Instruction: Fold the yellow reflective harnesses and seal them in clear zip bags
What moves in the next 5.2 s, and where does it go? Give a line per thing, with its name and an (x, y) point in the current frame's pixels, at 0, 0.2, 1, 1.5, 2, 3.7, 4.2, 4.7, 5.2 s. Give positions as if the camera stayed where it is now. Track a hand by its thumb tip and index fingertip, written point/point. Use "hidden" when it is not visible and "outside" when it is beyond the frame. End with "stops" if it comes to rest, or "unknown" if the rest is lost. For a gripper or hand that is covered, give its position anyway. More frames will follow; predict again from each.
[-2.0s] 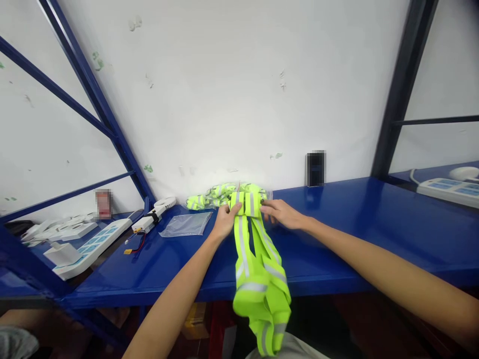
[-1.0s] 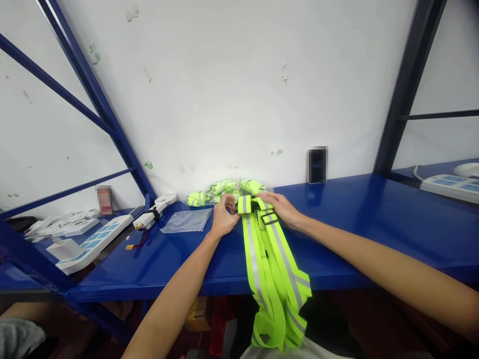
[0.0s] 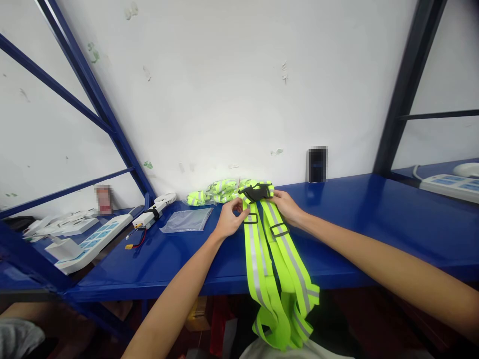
yellow reflective harness: (274, 261) (277, 263) (271, 260) (269, 262) (268, 259) (270, 258) (267, 259) (261, 250) (262, 237)
left hand: (250, 209)/(247, 209) (249, 205)/(249, 205) (253, 198)/(252, 196) (257, 203)/(253, 199) (251, 200)/(250, 194) (250, 196)/(246, 188) (250, 199)/(243, 187) (250, 200)/(245, 190) (253, 201)/(248, 192)
right hand: (261, 198)/(259, 196) (257, 205)/(254, 197) (258, 195)/(255, 191) (263, 198)/(257, 182) (253, 199)/(254, 183) (266, 204)/(266, 180) (262, 204)/(257, 189) (259, 196)/(254, 192) (259, 197)/(259, 186)

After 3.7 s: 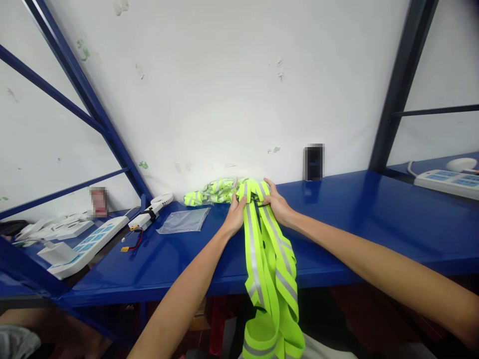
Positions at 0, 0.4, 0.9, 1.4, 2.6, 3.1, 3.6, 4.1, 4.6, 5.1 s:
yellow reflective harness: (268, 257) (265, 258) (259, 249) (259, 236) (250, 212) (250, 207) (246, 212) (250, 206) (257, 195) (257, 194)
left hand: (247, 196)/(242, 187) (247, 199)/(240, 186) (247, 199)/(242, 189) (249, 200)/(245, 192) (248, 199)/(253, 195) unknown
right hand: (263, 203)/(262, 179) (259, 204)/(254, 188) (256, 195)/(251, 191) (256, 197)/(255, 186) (262, 200)/(257, 181) (263, 201)/(253, 187) (260, 205)/(248, 192) (253, 208)/(248, 194) (258, 195)/(261, 186) (262, 198)/(263, 189)

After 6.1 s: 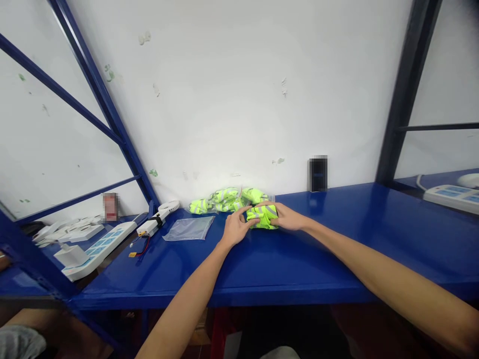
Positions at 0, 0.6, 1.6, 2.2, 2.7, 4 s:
yellow reflective harness: (262, 215) (261, 219) (268, 218) (261, 204) (261, 205) (244, 209)
clear zip bag: (189, 228) (189, 228) (191, 224) (229, 208) (228, 213) (233, 212)
left hand: (260, 220)/(253, 208) (257, 213)/(250, 219) (215, 226)/(214, 222) (242, 207)/(247, 196) (257, 223)/(256, 200) (251, 223)/(238, 197)
right hand: (273, 224)/(256, 210) (255, 217)/(260, 206) (265, 204)/(275, 205) (264, 191)/(273, 195) (266, 193)/(274, 196) (252, 208)/(251, 204)

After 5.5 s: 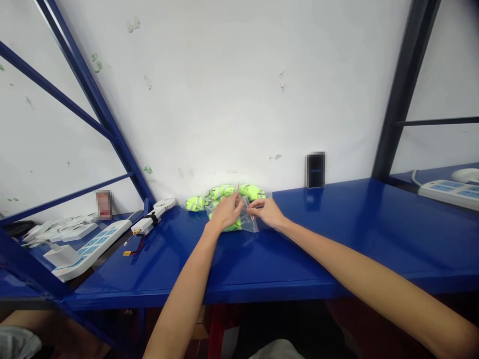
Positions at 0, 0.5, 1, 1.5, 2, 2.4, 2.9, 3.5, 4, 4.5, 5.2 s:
yellow reflective harness: (231, 217) (221, 218) (227, 219) (224, 218) (225, 219) (227, 220) (225, 220) (225, 218) (231, 216) (235, 216) (239, 212)
clear zip bag: (235, 215) (225, 214) (232, 215) (230, 215) (231, 215) (232, 217) (230, 216) (229, 212) (232, 213) (235, 213) (241, 211)
left hand: (242, 201)/(241, 204) (233, 198)/(233, 200) (239, 199)/(240, 203) (237, 198)/(239, 203) (238, 199)/(239, 202) (241, 204)/(242, 206) (239, 203)/(240, 205) (229, 196)/(231, 199) (232, 194)/(232, 204) (234, 197)/(236, 202) (237, 203)/(237, 195)
right hand: (245, 210)/(247, 211) (246, 218)/(242, 211) (243, 213)/(245, 219) (242, 214)/(244, 217) (242, 214)/(244, 216) (242, 209)/(244, 214) (243, 215)/(244, 217) (246, 213)/(248, 217) (239, 203)/(241, 211) (242, 205)/(246, 213) (253, 198)/(254, 206)

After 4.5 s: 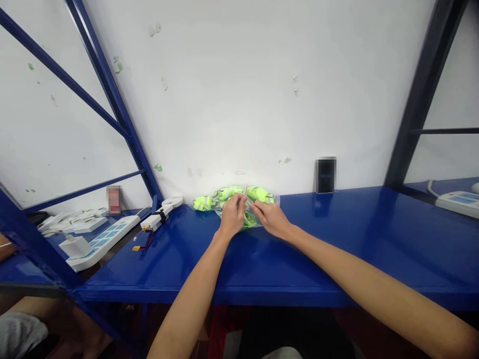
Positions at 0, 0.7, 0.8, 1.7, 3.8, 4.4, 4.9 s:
yellow reflective harness: (245, 217) (249, 214) (248, 214) (243, 212) (250, 216) (263, 211) (301, 192)
clear zip bag: (245, 214) (250, 213) (249, 213) (248, 213) (249, 216) (243, 212) (213, 222)
left hand: (245, 198)/(246, 203) (246, 205)/(247, 197) (246, 204)/(246, 198) (256, 209)/(251, 215) (243, 217)/(234, 221) (235, 209)/(229, 212) (197, 218)/(192, 211)
right hand: (252, 207)/(255, 216) (263, 201)/(264, 209) (264, 201)/(265, 210) (255, 207)/(256, 212) (257, 223)/(252, 206) (269, 209)/(268, 204) (308, 192)/(307, 188)

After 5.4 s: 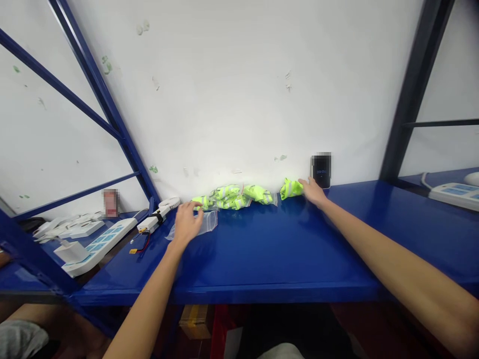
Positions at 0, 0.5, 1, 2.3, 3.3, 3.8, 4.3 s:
yellow harness in clear zip bag: (259, 194) (260, 195) (263, 193) (259, 204) (265, 202) (269, 209) (268, 214)
left hand: (201, 210)/(203, 208) (261, 217)/(265, 218) (257, 214)/(260, 212) (245, 206)/(241, 220) (245, 214)/(248, 212) (249, 211)/(251, 212) (251, 214)/(247, 214)
right hand: (301, 179)/(303, 178) (272, 198)/(275, 203) (274, 195)/(276, 197) (272, 196)/(274, 198) (271, 204)/(277, 205) (279, 209)/(287, 212) unknown

